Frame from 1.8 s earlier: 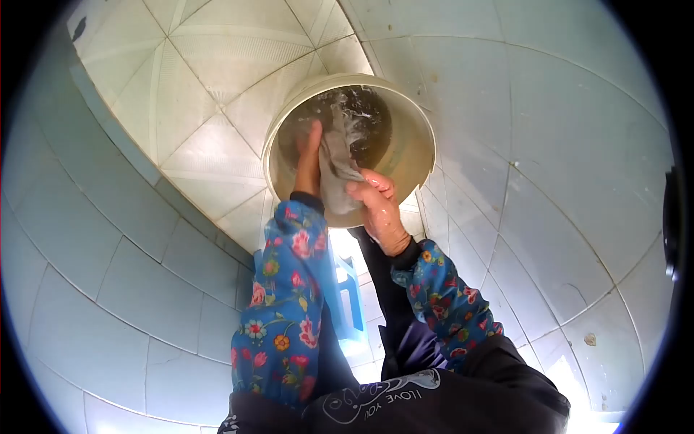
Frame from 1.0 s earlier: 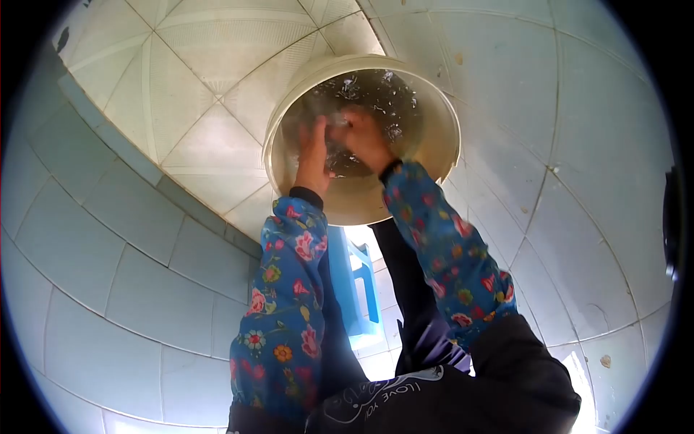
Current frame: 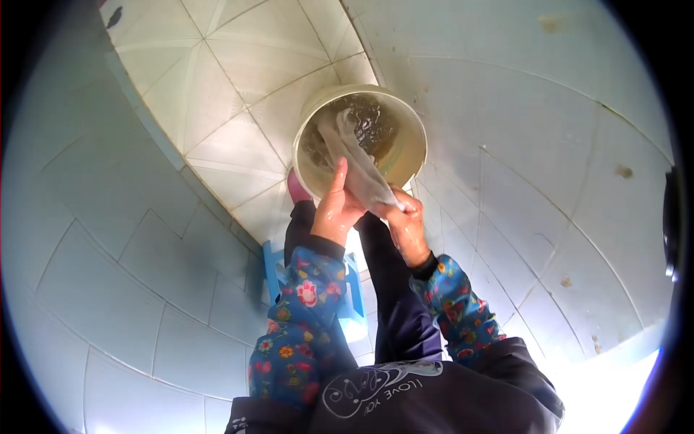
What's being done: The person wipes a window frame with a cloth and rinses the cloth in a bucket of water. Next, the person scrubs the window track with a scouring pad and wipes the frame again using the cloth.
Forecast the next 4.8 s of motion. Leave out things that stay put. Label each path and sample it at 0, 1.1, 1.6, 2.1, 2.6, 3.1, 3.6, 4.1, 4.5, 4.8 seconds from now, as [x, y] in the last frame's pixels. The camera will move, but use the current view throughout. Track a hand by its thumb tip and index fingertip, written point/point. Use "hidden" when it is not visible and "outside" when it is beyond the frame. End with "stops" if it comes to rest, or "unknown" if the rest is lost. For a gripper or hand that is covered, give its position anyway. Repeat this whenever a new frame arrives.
grey cloth: [363, 174] [378, 210] [363, 172] [394, 277] [394, 224] [430, 297] [474, 406] [418, 300] [404, 351] [476, 368]
left hand: [335, 158]/[364, 153] [356, 206]/[382, 196] [386, 185]/[369, 180] [371, 288]/[415, 261] [418, 232]/[369, 190] [380, 292]/[380, 258] [465, 433]/outside [438, 340]/[443, 339] [361, 325]/[360, 285] [483, 375]/[488, 355]
right hand: [374, 207]/[374, 205] [391, 147]/[374, 153] [349, 142]/[351, 127] [416, 200]/[389, 177] [365, 168]/[364, 158] [508, 276]/[510, 254] [452, 345]/[426, 351] [382, 270]/[368, 265] [477, 364]/[479, 336] [496, 366]/[492, 343]

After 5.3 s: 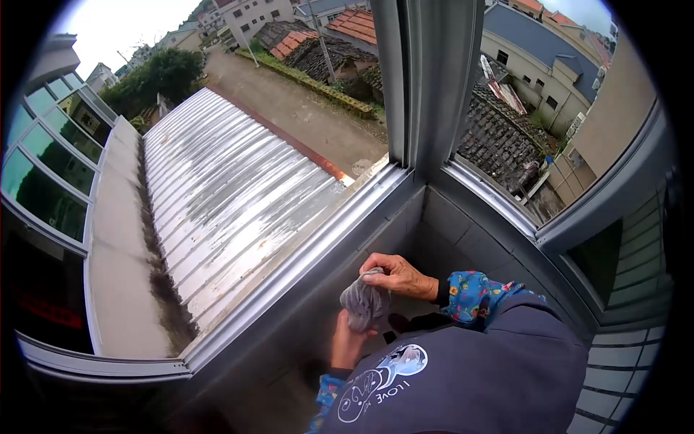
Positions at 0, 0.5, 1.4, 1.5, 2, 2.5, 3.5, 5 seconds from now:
grey cloth: [364, 301] [407, 272] [432, 260] [433, 262] [480, 243] [502, 184] [517, 219] [513, 214]
left hand: [353, 314]/[359, 307] [390, 275]/[392, 264] [426, 240]/[431, 219] [433, 238]/[437, 213] [432, 212]/[442, 204] [499, 159]/[500, 153] [522, 222]/[531, 223] [525, 213]/[525, 209]
right hand: [366, 280]/[364, 276] [410, 250]/[408, 239] [430, 251]/[420, 257] [438, 257]/[431, 260] [520, 261]/[520, 260] [501, 254]/[505, 247] [502, 255]/[506, 254] [515, 253]/[520, 253]

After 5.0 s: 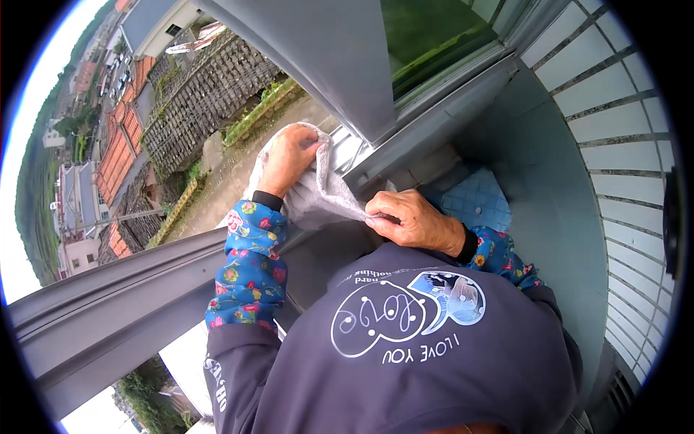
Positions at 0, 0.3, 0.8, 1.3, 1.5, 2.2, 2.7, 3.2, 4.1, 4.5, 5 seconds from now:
grey cloth: [317, 187] [327, 182] [330, 194] [336, 188] [335, 183] [313, 200] [289, 220] [270, 234] [251, 263] [266, 267] [260, 263]
left hand: [320, 144]/[315, 138] [333, 131]/[328, 131] [286, 173]/[282, 171] [311, 152]/[307, 151] [324, 142]/[316, 143] [302, 165]/[285, 171] [293, 173]/[281, 180] [248, 216]/[248, 214] [316, 258]/[310, 264] [336, 250]/[332, 257] [308, 249]/[309, 250]
right hand: [372, 221]/[373, 215] [367, 221]/[369, 215] [385, 213]/[388, 205] [377, 228]/[379, 221] [374, 228]/[375, 221] [364, 236]/[364, 228] [370, 216]/[371, 211] [339, 245]/[333, 239] [260, 201]/[257, 194] [265, 198]/[265, 188] [242, 222]/[244, 207]

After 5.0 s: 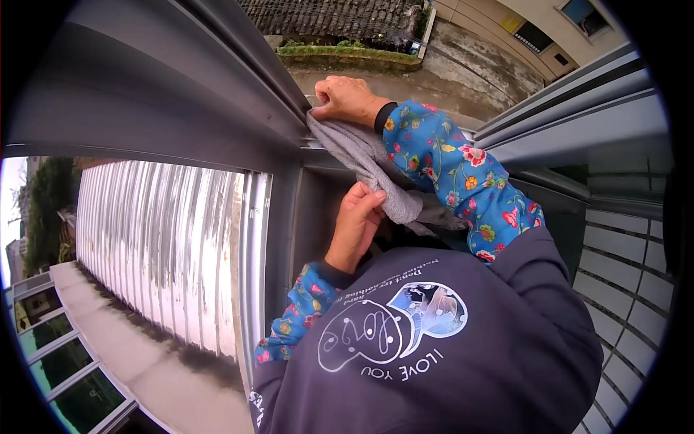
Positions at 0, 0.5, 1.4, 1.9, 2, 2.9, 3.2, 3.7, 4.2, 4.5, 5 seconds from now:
grey cloth: [363, 163] [366, 165] [354, 242] [255, 308] [230, 341] [246, 301] [279, 358] [287, 378] stops
left hand: [379, 191]/[378, 192] [382, 205]/[387, 194] [376, 234]/[381, 209] [311, 285]/[316, 236] [287, 309]/[286, 255] [274, 273]/[247, 275] [308, 328]/[300, 329] [412, 353]/[412, 353] [430, 343]/[430, 341] [435, 358]/[437, 353] outside
right hand: [315, 112]/[328, 103] [350, 109]/[355, 107] [355, 124]/[355, 123] [346, 62]/[354, 61] [365, 49]/[373, 50] [352, 319]/[350, 320] [345, 345]/[345, 342] [366, 387]/[364, 386] [380, 394]/[379, 392] [386, 391]/[386, 385] outside

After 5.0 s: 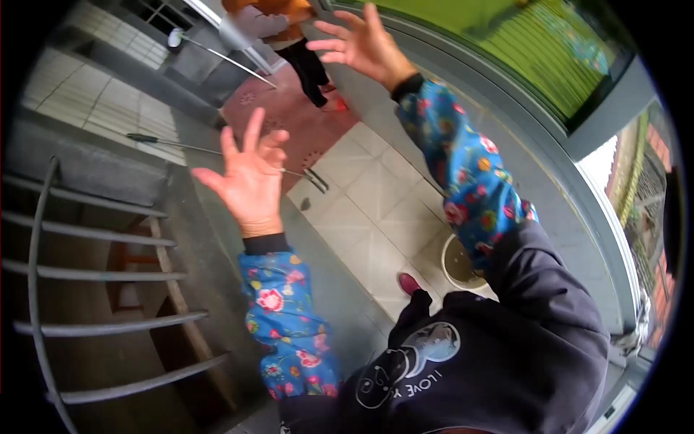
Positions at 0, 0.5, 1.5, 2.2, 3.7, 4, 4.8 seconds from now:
dark scouring pad: [305, 204] [305, 204] [305, 204] [337, 202] hidden hidden hidden
left hand: [200, 179]/[236, 128] [303, 228]/[323, 226] [338, 231]/[331, 232] [322, 232]/[321, 233] [275, 33]/[298, 27] [185, 23]/outside [367, 139]/[372, 144]
right hand: [377, 13]/[333, 22] [370, 171]/[369, 184] [329, 204]/[329, 206] [333, 205]/[336, 205] [404, 182]/[412, 183] [400, 202]/[404, 202] [416, 223]/[420, 222]

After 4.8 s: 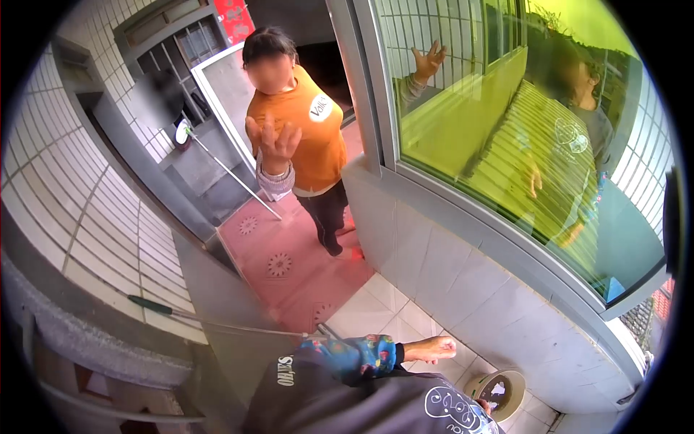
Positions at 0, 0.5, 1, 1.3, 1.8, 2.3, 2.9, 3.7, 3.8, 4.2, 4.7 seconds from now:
left hand: [455, 355]/[453, 354] [500, 421]/[498, 415] outside outside outside [596, 420]/[595, 416] unknown
right hand: [472, 398]/[474, 395] outside outside outside unknown

